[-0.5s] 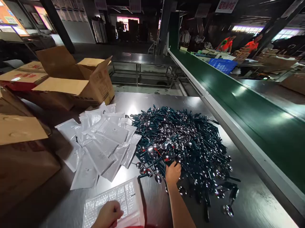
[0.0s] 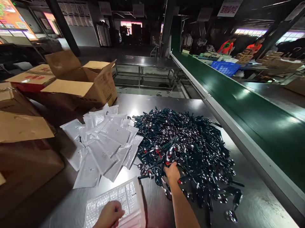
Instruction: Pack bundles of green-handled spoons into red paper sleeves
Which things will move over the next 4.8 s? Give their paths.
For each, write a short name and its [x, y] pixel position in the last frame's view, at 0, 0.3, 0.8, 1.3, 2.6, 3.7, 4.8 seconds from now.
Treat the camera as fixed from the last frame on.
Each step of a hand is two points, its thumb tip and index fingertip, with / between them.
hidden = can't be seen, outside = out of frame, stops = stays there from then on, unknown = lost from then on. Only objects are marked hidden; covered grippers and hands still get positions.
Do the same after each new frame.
bundle of green-handled spoons: [169, 177] [166, 181] [161, 203] outside outside outside [127, 221]
left hand: [128, 210]/[118, 215] [128, 210]/[118, 217] [131, 202]/[127, 202] [134, 178]/[139, 179] [129, 199]/[135, 177] [131, 178]/[135, 179] [127, 177]/[124, 169]
right hand: [165, 165]/[170, 164] [163, 163]/[163, 166] [158, 199]/[154, 194] outside outside outside/[131, 222] [164, 193]/[160, 187]

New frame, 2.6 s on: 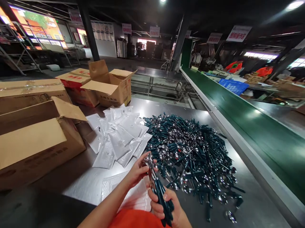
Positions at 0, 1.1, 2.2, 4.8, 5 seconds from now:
bundle of green-handled spoons: [158, 189] [153, 191] [143, 188] [138, 175] [135, 172]
left hand: [149, 165]/[151, 156] [148, 156]/[150, 159] [144, 156]/[141, 152] [137, 174]/[137, 182] [134, 175]/[135, 181]
right hand: [163, 197]/[152, 189] [155, 204]/[147, 187] [174, 169]/[169, 168] [175, 173]/[174, 176] [169, 184]/[167, 186]

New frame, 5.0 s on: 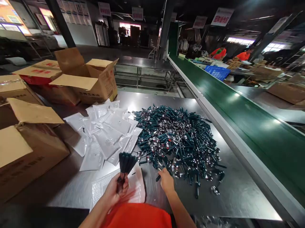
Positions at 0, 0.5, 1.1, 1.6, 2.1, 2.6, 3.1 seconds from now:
bundle of green-handled spoons: [125, 169] [131, 165] [136, 173] [137, 175] [138, 177] [140, 180] [142, 186]
green-handled spoon: [161, 174] [166, 166] hidden hidden hidden hidden hidden
left hand: [124, 172]/[125, 179] [128, 167]/[130, 172] [134, 174]/[134, 178] [133, 174]/[133, 180] [133, 174]/[133, 181] [134, 176]/[133, 182] [136, 174]/[138, 184]
right hand: [161, 173]/[159, 175] [172, 164]/[174, 158] [150, 170]/[150, 166] [148, 173]/[149, 164] [150, 175]/[148, 174] [147, 176]/[147, 181] [145, 184]/[144, 184]

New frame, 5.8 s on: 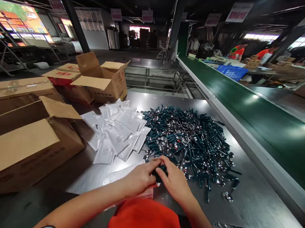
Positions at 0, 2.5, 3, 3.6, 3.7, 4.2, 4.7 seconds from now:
white padded sleeve: [123, 179] [142, 181] [156, 184] [157, 186] [158, 187] [159, 176] hidden
left hand: [156, 180]/[163, 170] [142, 167]/[149, 165] [153, 166]/[161, 175] [141, 175]/[154, 186] [142, 176]/[154, 184] [151, 173]/[153, 160] unknown

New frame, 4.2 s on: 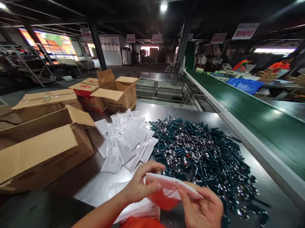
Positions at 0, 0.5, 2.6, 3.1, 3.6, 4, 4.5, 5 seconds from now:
white padded sleeve: [168, 191] hidden [131, 136] stops
bundle of green-handled spoons: hidden hidden [169, 141] [173, 141] [187, 159] [170, 174] [173, 178] [173, 187]
right hand: [181, 190]/[195, 191] [184, 182]/[185, 180] [168, 143]/[167, 140] [174, 137]/[175, 135] [193, 149]/[195, 149] [177, 163]/[180, 158] [175, 175]/[175, 161] [183, 176]/[179, 162]

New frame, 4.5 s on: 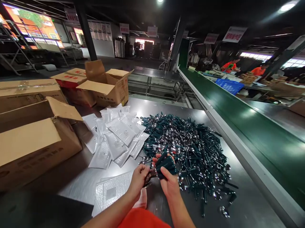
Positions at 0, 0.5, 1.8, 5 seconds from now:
bundle of green-handled spoons: [160, 169] [160, 177] [156, 169] [148, 175]
left hand: [152, 165]/[148, 173] [151, 179]/[155, 182] [145, 167]/[147, 168] unknown
right hand: [161, 166]/[163, 154] [169, 166]/[167, 155] [169, 161]/[167, 163] [159, 174]/[154, 167]

